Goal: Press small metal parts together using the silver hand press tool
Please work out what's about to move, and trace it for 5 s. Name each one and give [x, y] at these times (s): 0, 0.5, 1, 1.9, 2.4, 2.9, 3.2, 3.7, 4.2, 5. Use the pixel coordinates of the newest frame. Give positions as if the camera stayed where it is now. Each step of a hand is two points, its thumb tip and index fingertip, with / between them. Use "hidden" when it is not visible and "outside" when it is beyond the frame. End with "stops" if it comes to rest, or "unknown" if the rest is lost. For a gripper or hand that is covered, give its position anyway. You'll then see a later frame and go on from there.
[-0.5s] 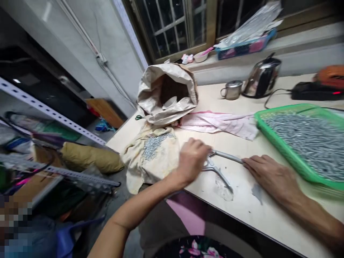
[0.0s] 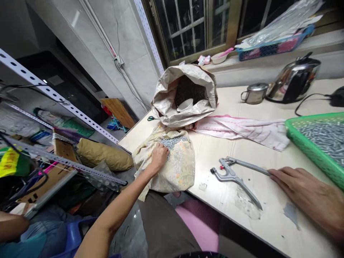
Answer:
silver hand press tool: [233, 174] [233, 174] [233, 174] [233, 175] [238, 185] stops
small metal pin: hidden hidden [183, 154] [188, 163] [222, 180] [225, 187] stops
left hand: [168, 152]/[168, 154] [166, 149]/[168, 151] [183, 155]/[182, 155] [191, 166]/[187, 164] [226, 181]/[219, 180] [231, 188]/[221, 190] [232, 189]/[222, 190] [231, 190]/[221, 190] [232, 190]/[221, 190] [228, 188]/[220, 190]

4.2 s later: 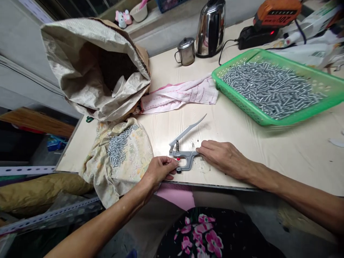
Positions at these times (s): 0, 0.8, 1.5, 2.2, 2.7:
left hand: [184, 162]/[177, 166] [180, 163]/[176, 166] [178, 166]/[177, 171] [175, 165]/[173, 165] [179, 166]/[176, 168]
right hand: [204, 152]/[202, 157] [203, 153]/[199, 155] [201, 154]/[201, 157] [208, 161]/[204, 166] [208, 161]/[201, 167]

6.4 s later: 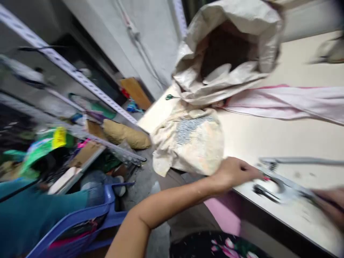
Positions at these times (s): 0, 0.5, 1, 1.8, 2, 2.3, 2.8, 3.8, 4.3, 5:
silver hand press tool: [276, 175] [284, 180] [288, 178] [281, 180] [283, 183] [284, 185] [280, 185] [297, 183] [292, 169] [263, 162]
small metal pin: [251, 170] [258, 175] [259, 173] [259, 181] [259, 186] [257, 187] [257, 187] hidden hidden hidden
left hand: [264, 176]/[261, 177] [264, 177]/[256, 179] [259, 179]/[254, 180] [269, 187]/[257, 187] [267, 190]/[259, 190] [262, 189]/[260, 191] [254, 185]/[257, 190] [292, 192]/[301, 165] [293, 171]/[283, 171] [257, 184]/[253, 176]

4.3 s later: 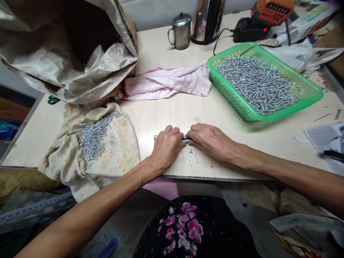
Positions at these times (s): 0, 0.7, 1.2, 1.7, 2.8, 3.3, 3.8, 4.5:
silver hand press tool: [184, 140] [166, 147] [170, 142] [164, 141] [167, 144] [167, 142] [167, 143] [167, 147]
small metal pin: hidden hidden hidden hidden hidden [145, 148] [156, 148] [155, 156]
left hand: [184, 143]/[181, 145] [163, 170]/[162, 163] [154, 151]/[152, 153] [265, 23]/[249, 10] [105, 139]/[106, 142] [142, 149]/[143, 149] [156, 150]/[155, 152] [157, 155]/[151, 161]
right hand: [189, 140]/[191, 143] [177, 139]/[176, 135] [173, 146]/[175, 146] [182, 144]/[173, 143] [172, 146]/[174, 147] [173, 144]/[177, 145] [173, 143]/[177, 146] [174, 145]/[176, 149]

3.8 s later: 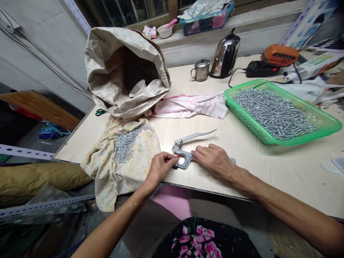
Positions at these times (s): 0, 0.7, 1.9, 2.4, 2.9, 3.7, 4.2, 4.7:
silver hand press tool: [188, 154] [187, 157] [189, 158] [188, 158] [188, 156] [187, 157] [188, 161] [189, 161]
small metal pin: [178, 158] [177, 165] [178, 166] [178, 167] [177, 164] [177, 165] [178, 169] [179, 171]
left hand: [178, 159]/[176, 161] [178, 164]/[173, 168] [180, 165]/[177, 169] [182, 166]/[177, 169] [179, 165]/[178, 168] [176, 160]/[173, 167] [183, 169]/[175, 173] [182, 169]/[178, 173]
right hand: [195, 154]/[197, 158] [194, 156]/[196, 160] [193, 164]/[193, 150] [194, 157]/[192, 158] [198, 164]/[191, 135] [199, 161]/[196, 144] [193, 163]/[193, 163] [194, 165]/[191, 156]

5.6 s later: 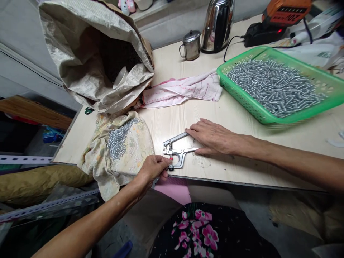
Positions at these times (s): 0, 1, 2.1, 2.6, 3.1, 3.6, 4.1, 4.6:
silver hand press tool: [182, 151] [192, 141] [178, 147] [181, 142] [182, 142] [181, 143] [176, 146] [176, 147]
small metal pin: hidden hidden hidden hidden hidden hidden [143, 151] [164, 154]
left hand: [175, 159]/[170, 165] [192, 143]/[189, 143] [163, 155]/[161, 159] [198, 76]/[196, 63] [120, 144]/[123, 145] [118, 143]/[122, 144] [143, 153]/[144, 155] [167, 155]/[166, 157]
right hand: [196, 151]/[189, 137] [199, 139]/[202, 140] [187, 143]/[186, 147] [191, 139]/[189, 143] [188, 143]/[186, 144] [186, 145]/[185, 144] [183, 148]/[183, 147] [185, 148]/[184, 148]

